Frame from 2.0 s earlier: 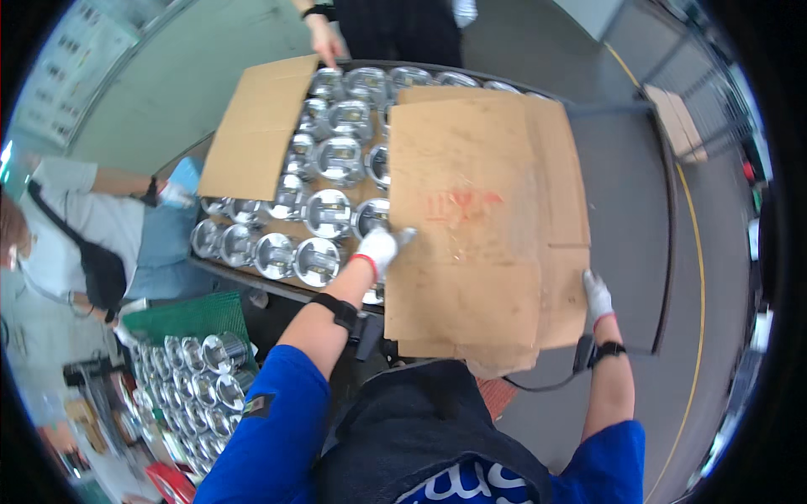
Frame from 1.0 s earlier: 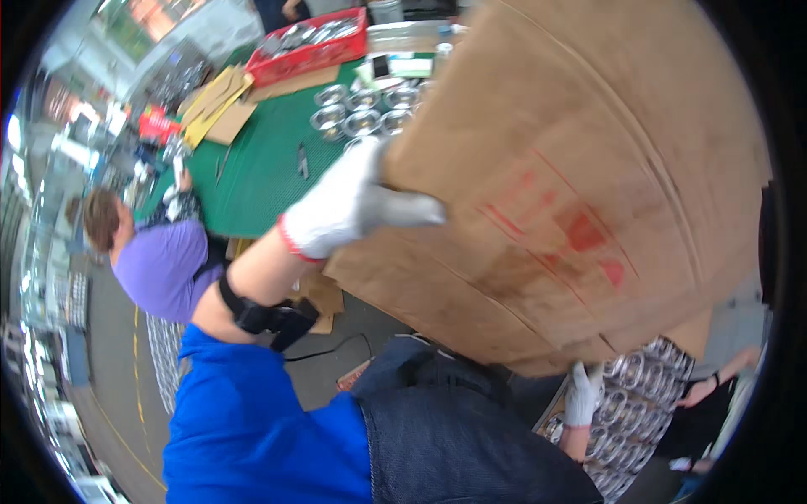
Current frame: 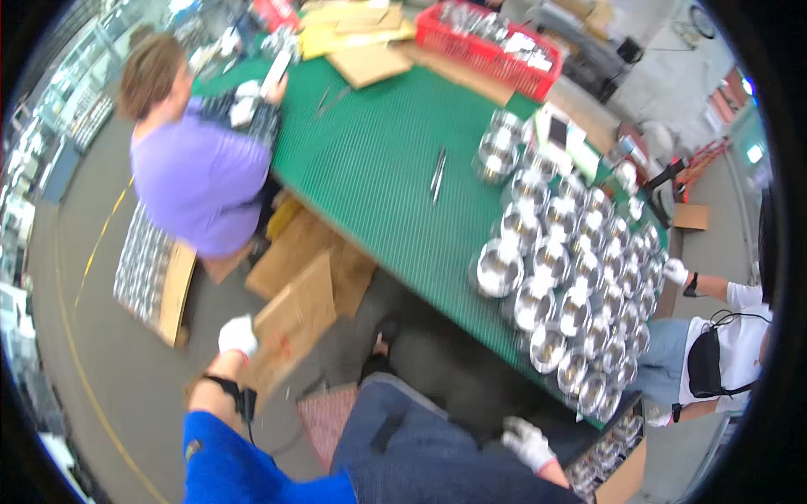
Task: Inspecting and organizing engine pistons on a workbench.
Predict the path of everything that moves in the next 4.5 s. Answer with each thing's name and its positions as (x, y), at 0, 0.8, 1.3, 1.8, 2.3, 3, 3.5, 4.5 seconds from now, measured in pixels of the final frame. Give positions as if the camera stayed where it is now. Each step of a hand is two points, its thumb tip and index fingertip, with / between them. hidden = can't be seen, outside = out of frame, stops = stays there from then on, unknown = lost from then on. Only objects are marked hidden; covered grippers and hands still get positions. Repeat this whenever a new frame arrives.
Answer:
large cardboard sheet with red print: (288, 330) (325, 264) stops
small plain cardboard sheet: (624, 479) (624, 479) (624, 479) (625, 481) (668, 447) (495, 247) (390, 70) (361, 58)
left hand: (250, 329)/(249, 323) (326, 299)/(329, 306) (338, 320)/(344, 313) (365, 394)/(366, 390) (430, 414)/(429, 393) (379, 352)/(381, 338) (341, 113)/(342, 116) (411, 198)/(416, 171)
right hand: (504, 437)/(508, 421) (485, 483)/(490, 478) (554, 503)/(553, 501) (592, 491)/(587, 486) (617, 502)/(611, 494) (540, 403)/(526, 376) (550, 330)/(546, 325) (536, 348)/(536, 346)

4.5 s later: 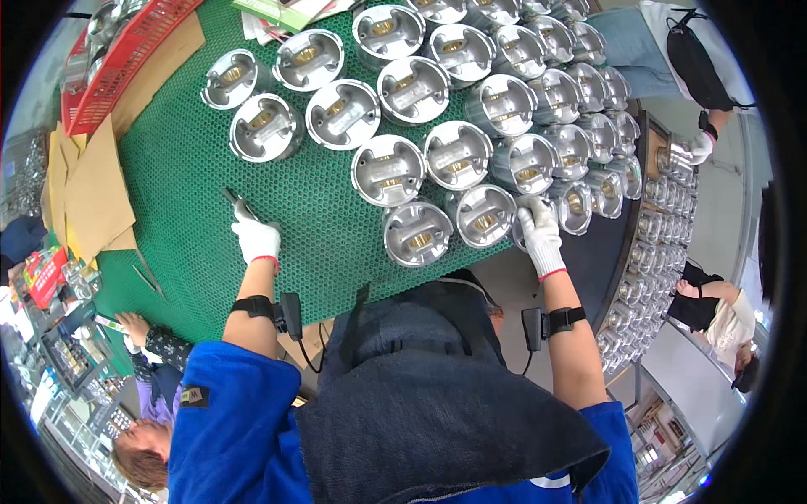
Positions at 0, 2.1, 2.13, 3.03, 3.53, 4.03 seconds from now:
slim metal deburring tool: (242, 209) (512, 291) (518, 287) (498, 253) (488, 238) hidden
silver engine piston: (417, 234) (417, 234) (417, 234) (373, 279) (369, 284) (331, 253)
left hand: (270, 229)/(238, 203) (456, 302)/(459, 296) (452, 292)/(454, 285) (365, 298)/(351, 285) (360, 303)/(348, 278) (348, 270)/(326, 257)
right hand: (523, 210)/(521, 203) (541, 274)/(516, 260) (538, 268)/(517, 256) (466, 269)/(468, 269) (488, 241)/(489, 242) (479, 287)/(467, 271)

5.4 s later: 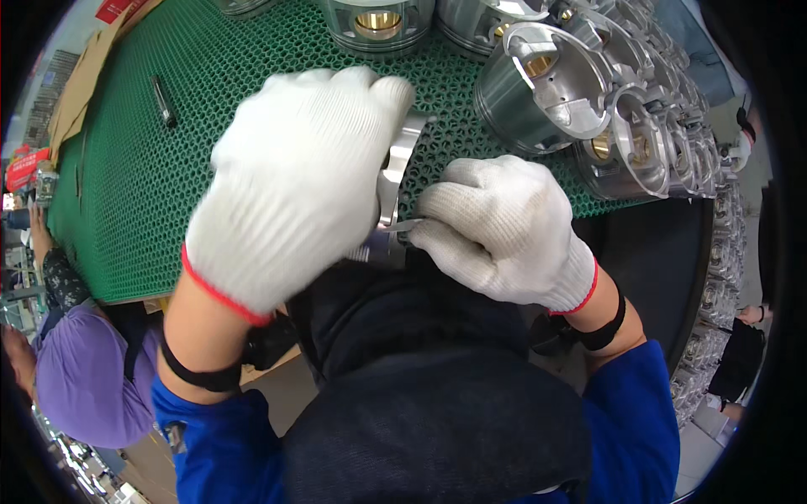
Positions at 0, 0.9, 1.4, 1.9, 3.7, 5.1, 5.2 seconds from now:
slim metal deburring tool: (406, 227) (645, 303) (528, 247) (416, 204) hidden (533, 191) (537, 189)
silver engine piston: (385, 189) (249, 170) (326, 193) (386, 214) (90, 189) stops
silver engine piston: (542, 88) (542, 88) (542, 88) (542, 88) (542, 88) (342, 227) (338, 225)
left hand: (377, 150)/(391, 99) (278, 250)/(166, 192) (312, 181)/(309, 115) (379, 179)/(393, 112) (93, 173)/(79, 146) (288, 255)/(290, 203) (267, 236)/(292, 185)
right hand: (416, 236)/(439, 225) (625, 340)/(606, 336) (499, 250)/(485, 241) (424, 222)/(423, 199) (446, 191)/(472, 193) (535, 182)/(502, 203) (537, 184)/(504, 205)

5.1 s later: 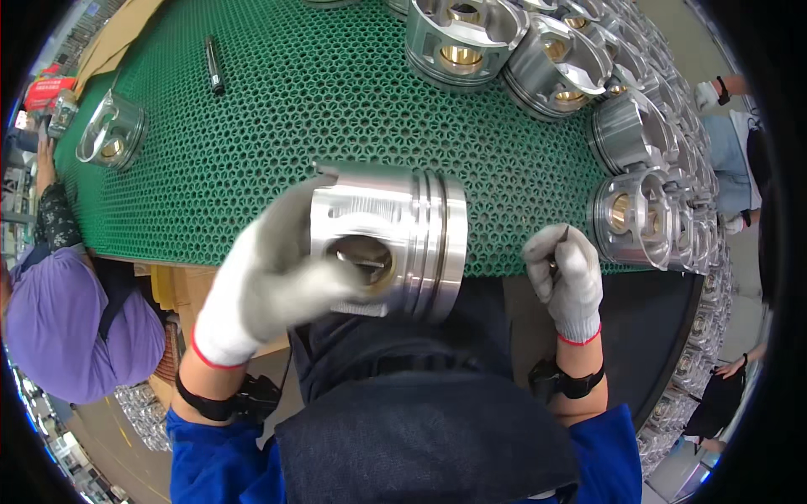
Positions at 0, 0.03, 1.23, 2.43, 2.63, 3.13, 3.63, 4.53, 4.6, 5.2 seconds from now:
slim metal deburring tool: (560, 246) (563, 245) (500, 234) hidden hidden (528, 264) (501, 247) hidden hidden hidden
silver engine piston: (388, 242) (389, 240) (459, 255) (337, 186) (354, 179) (480, 262) (467, 226) (337, 170) (329, 177) (221, 56)
left hand: (336, 259)/(338, 205) (330, 237)/(344, 188) (436, 243)/(477, 188) (367, 248)/(246, 155) (327, 251)/(247, 155) (459, 248)/(509, 194) (489, 179)/(502, 137) (306, 163)/(284, 75) (272, 221)/(261, 146) (222, 108)/(223, 52)
right hand: (565, 239)/(528, 251) (567, 241)/(529, 252) (514, 249)/(492, 245) (514, 322)/(505, 312) (510, 314)/(487, 324) (539, 278)/(510, 276) (508, 257)/(515, 252) (522, 278)/(522, 268) (530, 265)/(522, 266) (536, 267)/(519, 263)

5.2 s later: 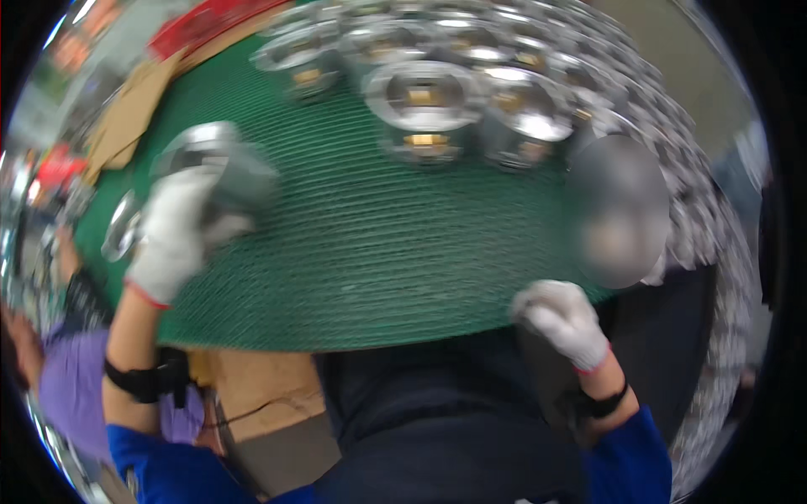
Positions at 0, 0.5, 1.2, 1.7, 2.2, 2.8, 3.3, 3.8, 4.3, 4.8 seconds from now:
slim metal deburring tool: hidden (489, 313) (519, 294) (540, 280) hidden hidden (456, 289) (436, 311) (511, 337) (499, 324)
silver engine piston: (217, 174) (151, 165) stops
silver engine piston: (618, 212) (618, 212) (388, 276) (350, 327) (325, 235) (382, 294) (439, 317) (414, 271) (325, 270) (355, 290)
left hand: (228, 220)/(218, 172) (306, 145)/(357, 85) (377, 318)/(366, 280) (353, 371)/(338, 335) (352, 305)/(307, 255) (362, 278)/(356, 218) (430, 289)/(442, 237) (426, 215)/(437, 182) (272, 249)/(276, 205) (313, 297)/(278, 242)
right hand: (528, 315)/(516, 313) (503, 329)/(496, 322) (532, 364)/(525, 355) (540, 286)/(518, 301) (539, 300)/(519, 308) (528, 312)/(507, 318) (462, 306)/(457, 305) (459, 312)/(479, 303) (519, 345)/(527, 334) (513, 370)/(496, 379)

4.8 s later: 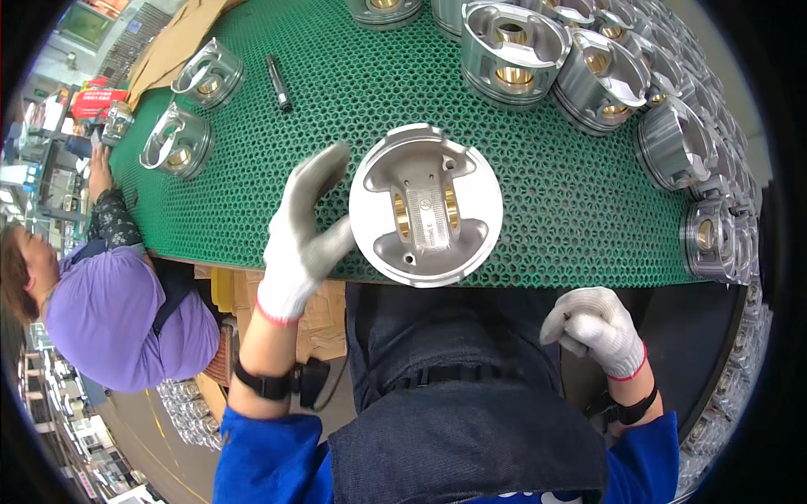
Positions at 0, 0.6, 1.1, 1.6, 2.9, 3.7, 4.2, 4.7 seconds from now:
slim metal deburring tool: (560, 273) (552, 243) (530, 275) hidden hidden hidden (625, 223) (628, 231)
silver engine piston: (425, 205) (519, 258) (508, 211) (428, 171) (189, 190) (182, 203) stops
silver engine piston: (512, 57) (512, 57) (512, 57) (512, 57) (512, 57) (402, 156) (417, 242) (433, 273)
left hand: (375, 209)/(347, 148) (511, 242)/(541, 188) (533, 164)/(545, 135) (402, 160)/(382, 73) (211, 185)/(178, 138) (390, 199)/(385, 175) (409, 283)/(406, 260) (429, 284)/(426, 249)
right hand: (567, 324)/(544, 334) (558, 258)/(540, 265) (542, 277)/(559, 271) (651, 338)/(658, 336) (572, 479)/(531, 483) (600, 269)/(573, 263) (632, 234)/(606, 227) (630, 245)/(605, 237)

